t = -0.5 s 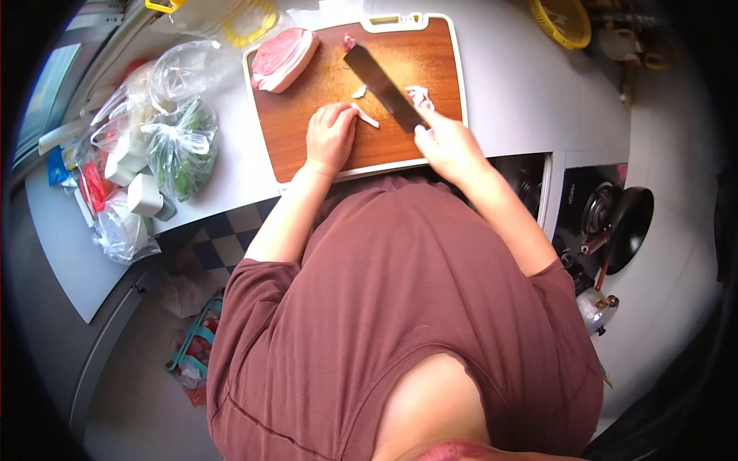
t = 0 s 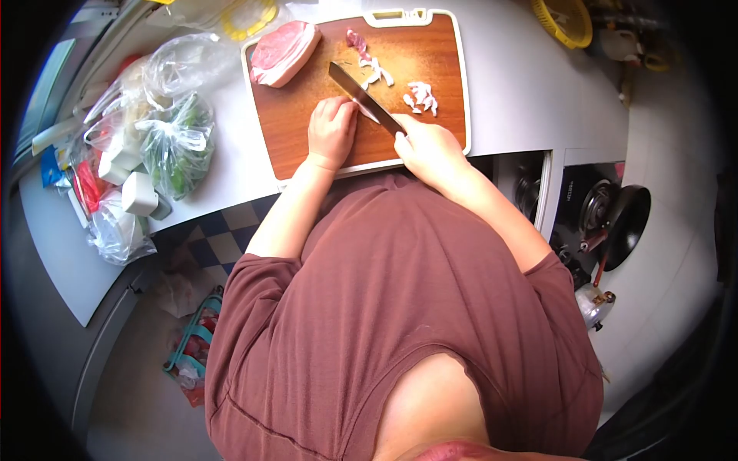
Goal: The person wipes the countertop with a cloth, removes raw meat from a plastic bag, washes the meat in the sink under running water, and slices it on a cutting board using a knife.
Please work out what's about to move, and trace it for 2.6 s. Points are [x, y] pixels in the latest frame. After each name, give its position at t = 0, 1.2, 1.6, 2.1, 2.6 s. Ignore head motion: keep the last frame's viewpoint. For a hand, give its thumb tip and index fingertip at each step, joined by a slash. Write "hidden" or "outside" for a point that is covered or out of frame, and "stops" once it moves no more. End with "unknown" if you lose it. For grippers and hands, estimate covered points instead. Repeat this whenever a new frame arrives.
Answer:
kitchen knife: [368, 100] [348, 87] [334, 73] [348, 85] [334, 70]
right hand: [403, 136]/[397, 121] [389, 127]/[391, 126] [371, 108]/[371, 100] [385, 124]/[385, 117] [364, 107]/[368, 98]

